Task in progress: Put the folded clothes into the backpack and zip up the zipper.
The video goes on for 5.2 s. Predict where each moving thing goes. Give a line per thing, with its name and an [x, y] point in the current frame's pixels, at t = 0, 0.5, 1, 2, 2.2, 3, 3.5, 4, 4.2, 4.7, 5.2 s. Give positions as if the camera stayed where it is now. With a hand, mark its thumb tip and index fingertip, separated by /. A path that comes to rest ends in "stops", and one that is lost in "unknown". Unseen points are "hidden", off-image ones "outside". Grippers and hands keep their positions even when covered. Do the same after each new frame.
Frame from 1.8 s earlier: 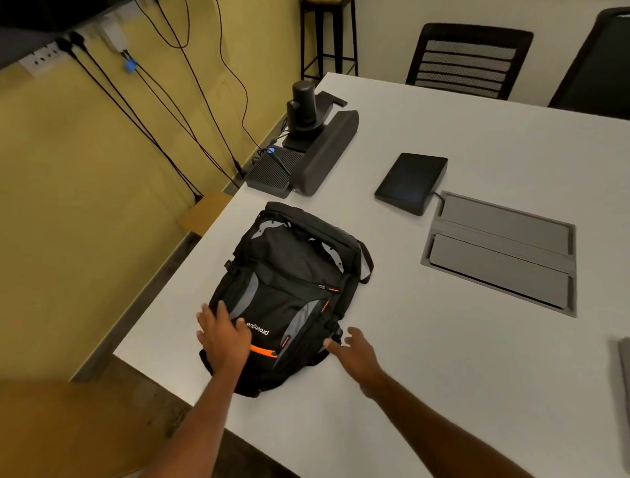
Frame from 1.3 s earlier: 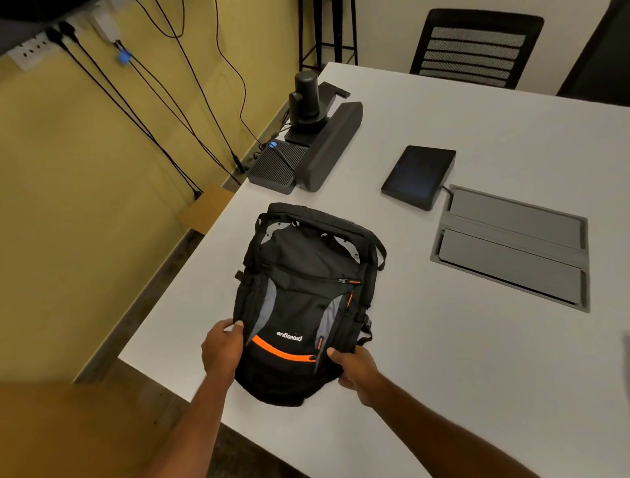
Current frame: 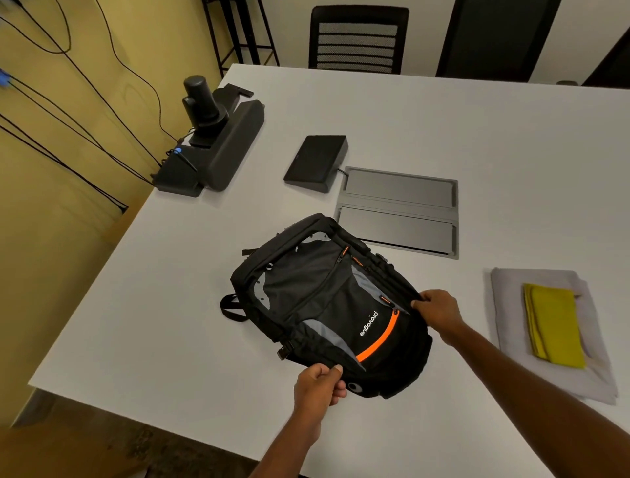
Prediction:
black backpack with orange stripe: [327, 306] [327, 303] [327, 301] [326, 300] [328, 299] [336, 299] [338, 297] [342, 300] [344, 300] [343, 296] [340, 294]
left hand: [337, 371]/[340, 382] [308, 380]/[306, 375] [318, 378]/[316, 384] [307, 373]/[304, 385] [306, 374]/[302, 387] [414, 379]/[405, 360] [405, 360]/[400, 365] [377, 330]/[378, 337] [364, 315]/[365, 324] [332, 286]/[330, 290] [310, 273]/[314, 266]
right hand: [417, 307]/[413, 309] [402, 318]/[410, 306] [321, 390]/[323, 386] [389, 395]/[391, 406] [415, 390]/[418, 404] [443, 362]/[441, 365] [452, 344]/[447, 346] [429, 295]/[425, 295] [412, 281]/[410, 282] [389, 261]/[389, 262] [408, 331]/[435, 315]

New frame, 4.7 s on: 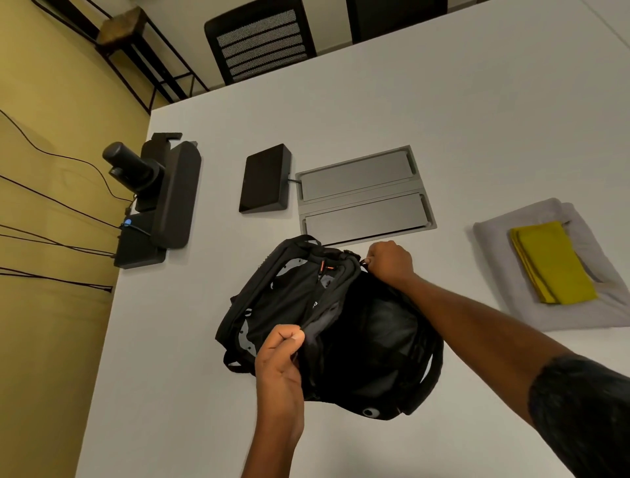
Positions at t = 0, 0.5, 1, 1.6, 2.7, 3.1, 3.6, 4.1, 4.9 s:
black backpack with orange stripe: [329, 327] [325, 326] [338, 327] [338, 322] [345, 330] [334, 336] [319, 340] [313, 341] [312, 349]
folded gray and yellow clothes: [552, 264] [552, 264] [552, 264] [552, 264] [521, 278] [436, 277] [391, 329] [380, 338] [370, 348]
left hand: [304, 337]/[303, 342] [284, 321]/[289, 308] [239, 297]/[246, 287] [245, 296]/[251, 286] [268, 294]/[275, 284] [286, 293]/[293, 285] [300, 291]/[307, 285] [308, 287]/[313, 284] [311, 304]/[320, 299]
right hand: [371, 261]/[372, 262] [412, 330]/[434, 302] [439, 346]/[451, 333] [474, 283]/[524, 255] [508, 285]/[512, 276] [441, 306]/[448, 271] [372, 355]/[369, 334] [352, 369]/[351, 347] [326, 387]/[325, 365]

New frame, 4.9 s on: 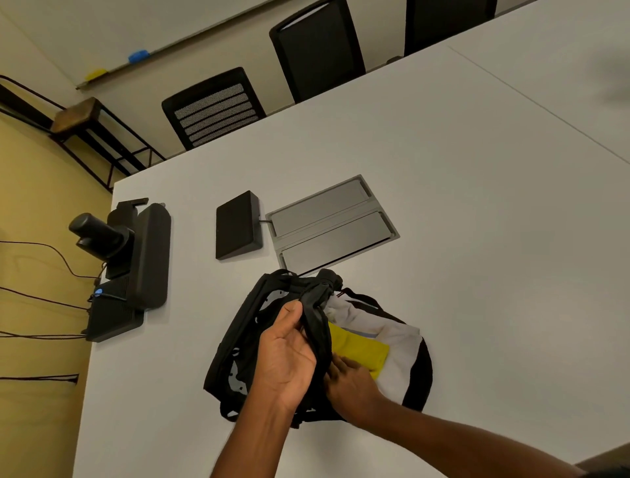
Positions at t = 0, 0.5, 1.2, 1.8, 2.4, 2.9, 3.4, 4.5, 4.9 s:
black backpack with orange stripe: [313, 349] [309, 348] [312, 347] [314, 347] [317, 347] [315, 349] [311, 347] [299, 360] [303, 359]
folded gray and yellow clothes: [366, 349] [352, 348] [344, 344] [348, 342] [341, 344] [341, 345] [341, 345] [341, 345] hidden
left hand: [304, 307]/[312, 301] [279, 315]/[291, 302] [271, 318]/[282, 305] [301, 324]/[314, 318] [281, 315]/[293, 302] [281, 317]/[289, 303] [281, 313]/[289, 303] [364, 364]/[364, 371] [414, 407]/[410, 407]
right hand: [333, 407]/[327, 385] [323, 387]/[318, 380] [338, 401]/[314, 359] [357, 384]/[331, 360] [347, 369]/[341, 345] [404, 315]/[403, 312] [390, 312]/[392, 315] [381, 421]/[383, 424] [433, 335]/[429, 333]

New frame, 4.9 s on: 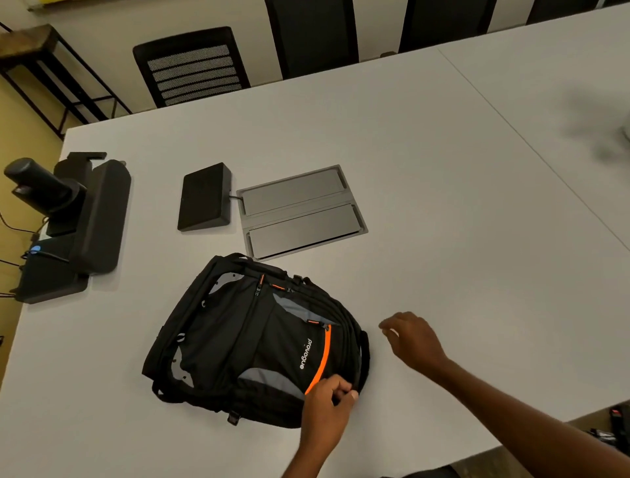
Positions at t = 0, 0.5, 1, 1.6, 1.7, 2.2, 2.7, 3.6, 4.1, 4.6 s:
left hand: [358, 394]/[354, 394] [311, 325]/[286, 296] [305, 332]/[283, 305] [305, 332]/[283, 306] [305, 333]/[283, 306] [305, 329]/[282, 303] [307, 327]/[282, 302] [319, 339]/[313, 338] [363, 375]/[372, 393] [353, 395]/[358, 413]
right hand: [386, 328]/[382, 327] [321, 283]/[312, 287] [308, 283]/[302, 288] [307, 285]/[305, 290] [307, 281]/[305, 287] [360, 286]/[349, 286] [384, 331]/[378, 330] [372, 386]/[372, 386] [381, 377]/[377, 382] [361, 363]/[367, 375]

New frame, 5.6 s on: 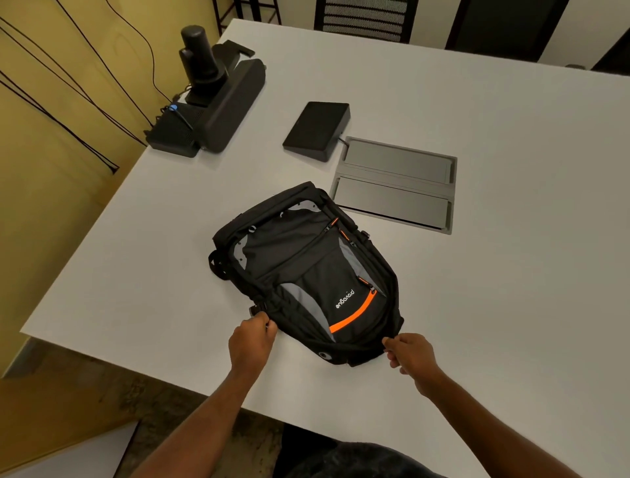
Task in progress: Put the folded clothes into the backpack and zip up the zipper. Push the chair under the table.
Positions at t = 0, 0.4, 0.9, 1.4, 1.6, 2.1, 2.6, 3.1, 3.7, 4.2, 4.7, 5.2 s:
black backpack with orange stripe: [309, 274] [312, 276] [318, 280] [283, 280] [266, 271] [216, 248] [211, 239] [197, 235] [187, 233] stops
left hand: [267, 320]/[264, 331] [263, 317]/[267, 328] [282, 317]/[286, 325] [218, 296]/[224, 297] [188, 281]/[193, 281] [126, 237]/[129, 233] [119, 245]/[112, 236] [124, 317]/[111, 312] outside outside outside outside
right hand: [387, 341]/[389, 354] [383, 323]/[401, 324] [360, 253]/[359, 249] [319, 260]/[316, 258] [294, 263]/[291, 263] [231, 272]/[228, 270] [215, 283]/[219, 284] [216, 302]/[215, 305] [168, 420]/[161, 416] outside outside outside

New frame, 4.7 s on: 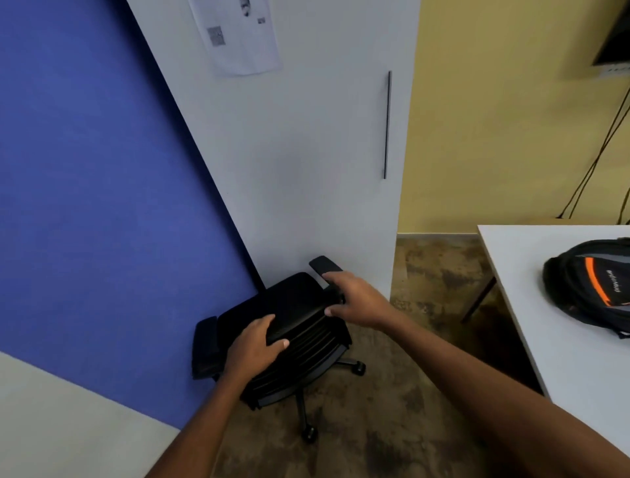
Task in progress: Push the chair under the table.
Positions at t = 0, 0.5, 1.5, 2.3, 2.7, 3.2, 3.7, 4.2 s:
black wheeled office chair with armrests: [278, 333] [277, 334] [316, 371] [402, 439] outside outside outside outside
left hand: [290, 341]/[271, 314] [261, 351]/[266, 329] [296, 451]/[309, 411] outside outside outside outside outside
right hand: [326, 311]/[325, 276] [322, 314]/[312, 303] [377, 431]/[367, 415] outside outside outside outside outside

